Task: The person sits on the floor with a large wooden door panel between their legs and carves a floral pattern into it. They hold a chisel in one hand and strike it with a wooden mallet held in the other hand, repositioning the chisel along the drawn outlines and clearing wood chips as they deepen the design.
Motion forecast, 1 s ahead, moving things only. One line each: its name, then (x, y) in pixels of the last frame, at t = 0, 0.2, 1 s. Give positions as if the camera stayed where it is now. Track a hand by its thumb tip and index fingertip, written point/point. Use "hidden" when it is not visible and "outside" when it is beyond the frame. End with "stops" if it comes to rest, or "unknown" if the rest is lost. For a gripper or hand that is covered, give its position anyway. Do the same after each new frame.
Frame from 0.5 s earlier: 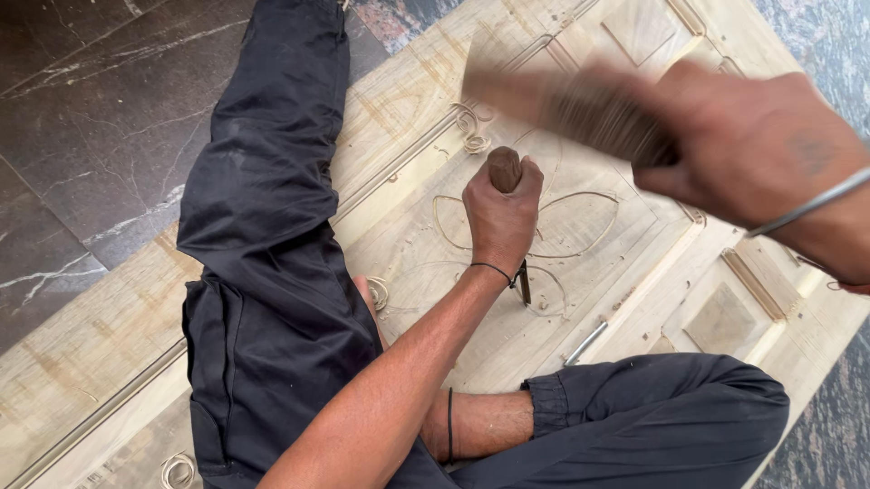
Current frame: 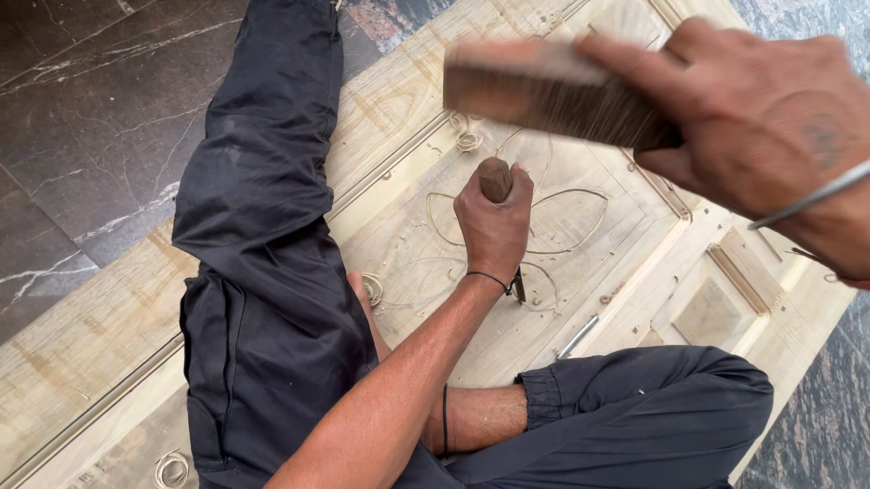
wooden-handled chisel: (507, 231) (500, 240) (490, 248)
long wooden block mallet: (646, 109) (650, 162) (617, 183)
left hand: (523, 171)/(515, 199) (512, 171)/(506, 194) (493, 197)/(496, 223)
right hand: (640, 163)/(600, 46) (626, 195)/(570, 103) (592, 217)/(528, 135)

